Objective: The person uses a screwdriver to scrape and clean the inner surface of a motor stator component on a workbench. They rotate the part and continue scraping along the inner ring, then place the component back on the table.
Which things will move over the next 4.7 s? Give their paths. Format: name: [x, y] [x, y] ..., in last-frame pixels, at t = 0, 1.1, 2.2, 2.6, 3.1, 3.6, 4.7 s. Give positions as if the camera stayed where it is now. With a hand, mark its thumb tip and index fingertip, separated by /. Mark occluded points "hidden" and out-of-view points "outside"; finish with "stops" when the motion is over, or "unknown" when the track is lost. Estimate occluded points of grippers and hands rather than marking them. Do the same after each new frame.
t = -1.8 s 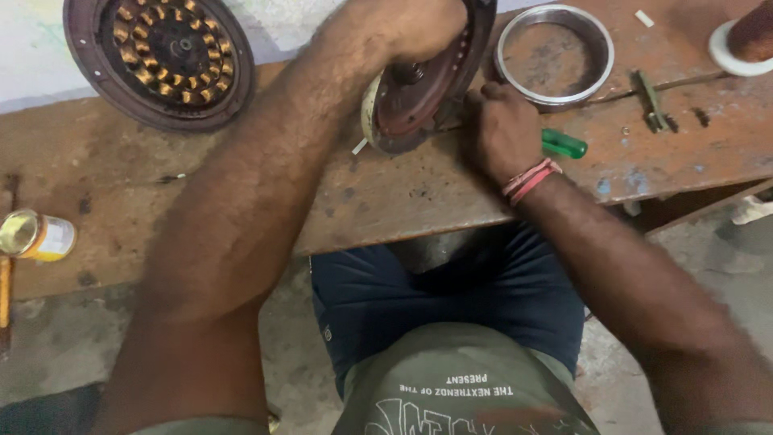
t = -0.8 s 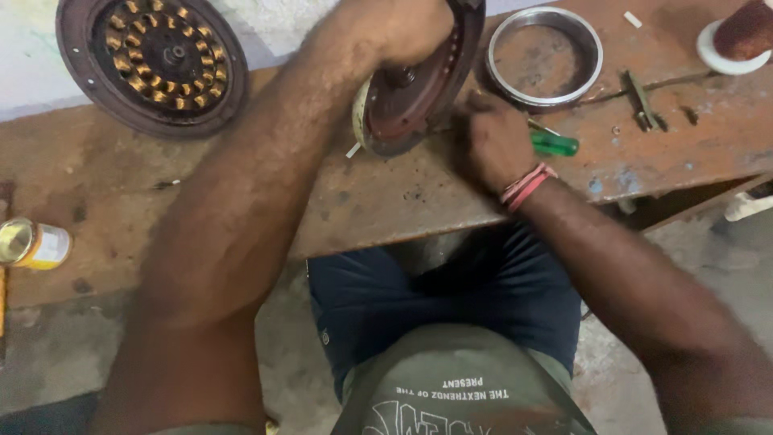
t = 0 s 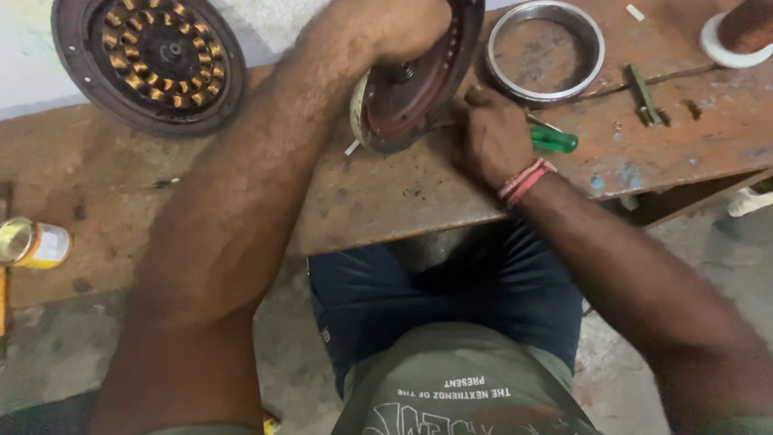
maroon round motor cover: [415, 73] [422, 66] [419, 73] [438, 98] [413, 76] [436, 64] [426, 76]
green-handled screwdriver: [541, 139] [553, 135] [598, 172] [600, 169] [601, 170] [596, 165] [544, 151]
left hand: [431, 12]/[432, 30] [433, 12]/[432, 23] [389, 56]/[392, 1] [413, 85]/[413, 66] [361, 63]/[357, 31] [437, 42]/outside outside/[432, 14]
right hand: [447, 139]/[451, 119] [474, 112]/[466, 97] [523, 134]/[518, 127] [520, 129]/[522, 126] [519, 132]/[520, 125] [503, 142]/[506, 132] [459, 144]/[454, 116]

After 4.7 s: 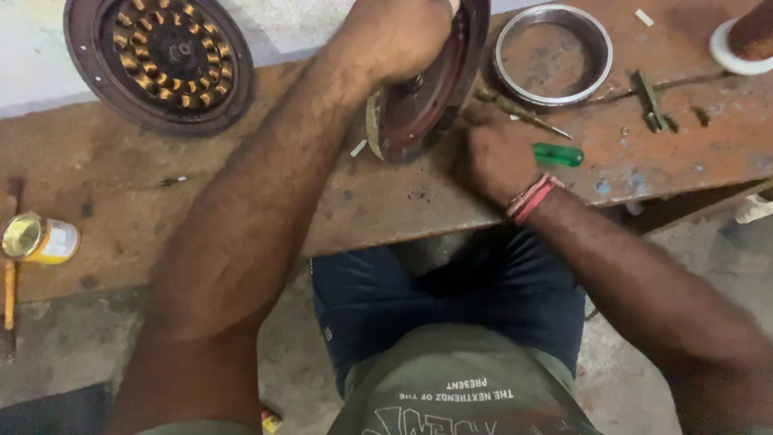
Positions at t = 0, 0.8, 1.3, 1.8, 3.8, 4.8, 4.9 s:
maroon round motor cover: [429, 80] [431, 78] [431, 77] [432, 77] hidden [446, 103] [445, 106]
green-handled screwdriver: [546, 153] [539, 164] [536, 167] [537, 162] [545, 154] [594, 158] [596, 156]
left hand: [434, 0]/[435, 19] outside/[447, 7] [445, 4]/[442, 19] [449, 2]/[445, 9] unknown
right hand: [462, 147]/[456, 119] [465, 153]/[463, 133] [449, 149]/[459, 133] [458, 133]/[453, 110] [465, 145]/[456, 119] [521, 109]/[521, 105] [522, 108]/[522, 105]

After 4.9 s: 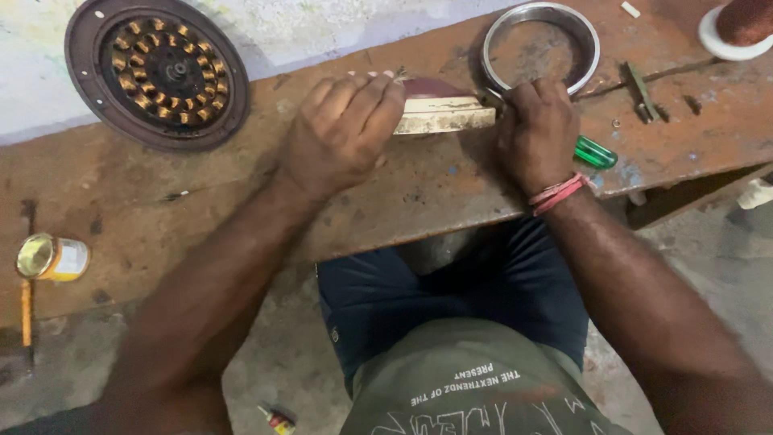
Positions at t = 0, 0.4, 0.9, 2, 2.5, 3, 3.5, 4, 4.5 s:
maroon round motor cover: [429, 106] [409, 88] [411, 74] [424, 77] [424, 77] [432, 75] stops
green-handled screwdriver: [585, 149] [584, 153] [556, 138] [532, 165] [545, 130] [524, 158] [556, 129] [535, 146] [541, 143]
left hand: [386, 93]/[393, 78] [361, 78]/[356, 44] [392, 41]/outside [403, 36]/[399, 7] [398, 41]/[400, 20] [401, 44]/[399, 30] [403, 46]/[403, 30] [407, 48]/[401, 38] [407, 47]/[401, 39]
right hand: [509, 105]/[509, 103] [513, 106]/[511, 100] [479, 114]/[477, 103] [450, 138]/[461, 109] [454, 144]/[459, 125] [441, 148]/[458, 142] [459, 136]/[458, 117] [457, 143]/[454, 113] [458, 142]/[458, 125]

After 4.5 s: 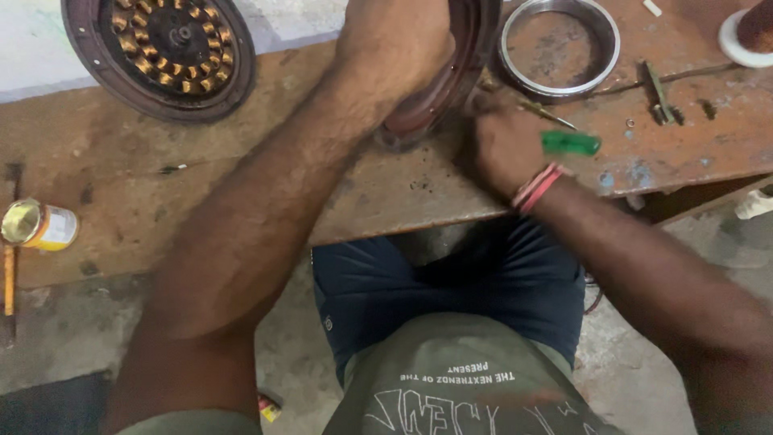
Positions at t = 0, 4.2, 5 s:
maroon round motor cover: [454, 65] [457, 58] [410, 66]
green-handled screwdriver: [557, 141] [554, 132] [606, 167]
left hand: [430, 31]/[424, 22] [433, 29]/[427, 19] [389, 22]/[377, 11]
right hand: [472, 136]/[473, 118] [467, 111]/[464, 95] [521, 139]/[526, 133]

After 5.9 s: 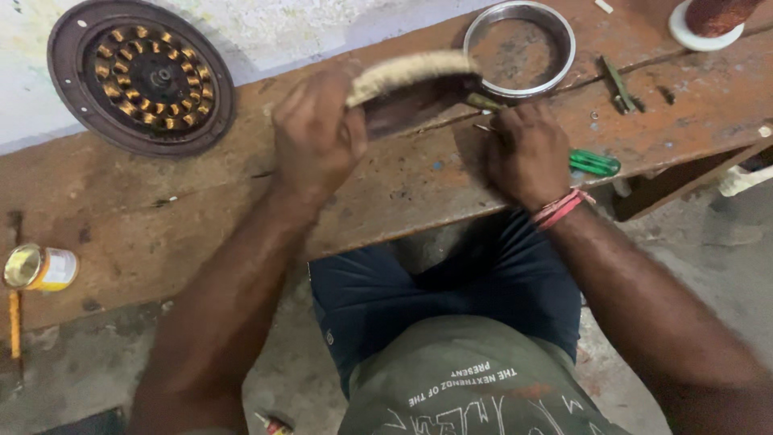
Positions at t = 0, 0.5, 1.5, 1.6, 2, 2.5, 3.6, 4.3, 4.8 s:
maroon round motor cover: [405, 92] [379, 81] [399, 80] [390, 83] [388, 88] [386, 87] [392, 90] stops
green-handled screwdriver: [581, 161] [587, 154] [573, 142] [572, 139] [558, 135] [543, 136] [529, 133] [538, 135] [534, 128]
left hand: [344, 84]/[360, 56] [326, 85]/[310, 40] [371, 55]/[405, 1] [361, 61]/[397, 13] [360, 76]/[393, 23] [353, 79]/[392, 21] [386, 88]/[399, 6] [385, 71]/[405, 1] [381, 75]/outside
right hand: [493, 136]/[499, 131] [468, 147]/[496, 137] [484, 136]/[496, 127] [487, 136]/[495, 127] [481, 135]/[485, 126] [467, 145]/[462, 125] [445, 128]/[446, 118] [448, 130]/[447, 118] [441, 137]/[435, 119]

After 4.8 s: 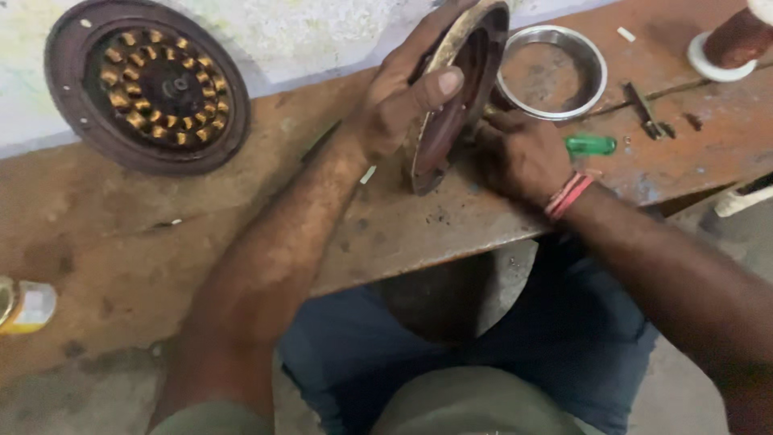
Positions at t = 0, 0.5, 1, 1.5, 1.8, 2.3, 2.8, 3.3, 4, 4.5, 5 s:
maroon round motor cover: [459, 97] [456, 93] [453, 90] [453, 89] [450, 89] [451, 90] [447, 92] [449, 88] [462, 79] [459, 87] [457, 87]
green-handled screwdriver: [579, 144] [571, 165] [583, 131] [559, 144] [551, 149] [605, 134] [574, 130] [561, 138] [567, 157] [571, 149] [576, 144]
left hand: [454, 80]/[470, 2] [453, 82]/[472, 13] [441, 83]/[469, 21] [427, 73]/[462, 17] [424, 73]/[456, 26] [421, 72]/[451, 25] [446, 82]/[474, 34] [449, 63]/[469, 32] [451, 51]/outside [450, 52]/outside [446, 55]/outside
right hand: [476, 151]/[471, 133] [477, 151]/[472, 128] [492, 142]/[475, 124] [476, 158]/[466, 143] [475, 153]/[469, 138] [502, 132]/[499, 115] [476, 142]/[472, 121] [468, 152]/[460, 135] [471, 162]/[462, 142] [472, 156]/[457, 132] [476, 161]/[464, 133]

